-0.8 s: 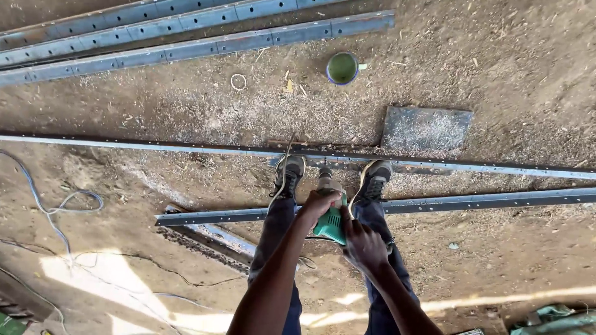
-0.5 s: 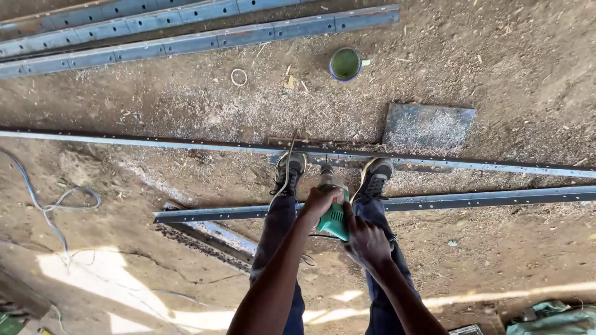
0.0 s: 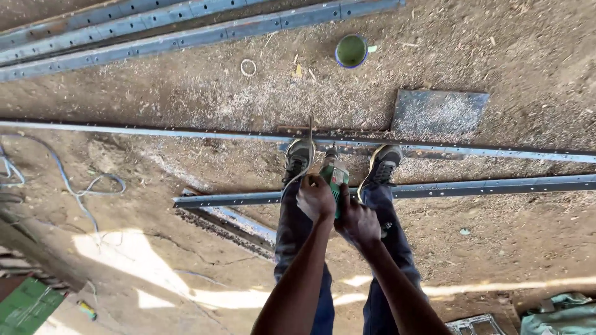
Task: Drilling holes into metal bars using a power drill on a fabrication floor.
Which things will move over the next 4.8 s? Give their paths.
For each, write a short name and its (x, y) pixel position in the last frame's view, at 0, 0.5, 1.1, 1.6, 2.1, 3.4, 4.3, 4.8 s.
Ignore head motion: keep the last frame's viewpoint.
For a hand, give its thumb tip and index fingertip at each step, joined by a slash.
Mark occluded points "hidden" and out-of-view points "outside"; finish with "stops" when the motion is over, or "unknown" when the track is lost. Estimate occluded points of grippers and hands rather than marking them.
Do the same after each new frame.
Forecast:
green power drill: (333, 182) (333, 178) (334, 175) (337, 167) (339, 167) (338, 168) (343, 167) (343, 166)
left hand: (311, 180)/(321, 183) (335, 182)/(333, 185) (339, 182)/(336, 183) (343, 179)/(341, 177) (336, 177)/(335, 178) (336, 175)/(336, 176) (336, 171)/(338, 172) (336, 170)/(337, 171)
right hand: (342, 217)/(346, 183) (343, 222)/(343, 201) (346, 215)/(345, 201) (352, 206)/(351, 196) (343, 206)/(347, 196) (344, 204)/(348, 197) stops

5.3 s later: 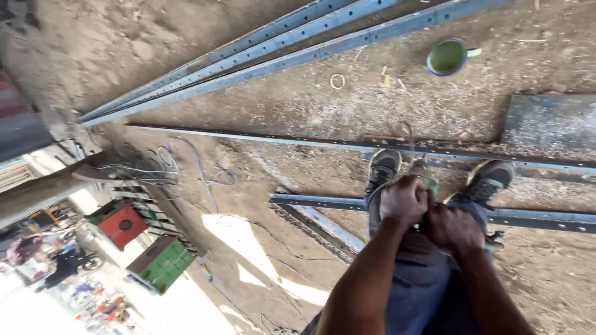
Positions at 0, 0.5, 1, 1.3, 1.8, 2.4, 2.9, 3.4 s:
green power drill: (422, 183) (418, 185) (423, 182) (426, 181) (426, 180) (424, 182) (420, 197) (411, 190)
left hand: (420, 189)/(420, 190) (416, 186)/(415, 186) (415, 185)/(416, 186) (414, 181)/(416, 184) (413, 180)/(416, 182) (415, 182)/(417, 182) (425, 174)/(415, 168) (439, 171)/(425, 174)
right hand: (426, 218)/(433, 218) (423, 218)/(426, 211) (423, 218)/(430, 203) (424, 216)/(429, 206) (424, 213)/(428, 190) (427, 214)/(431, 192) (437, 215)/(434, 184) (424, 212)/(426, 199)

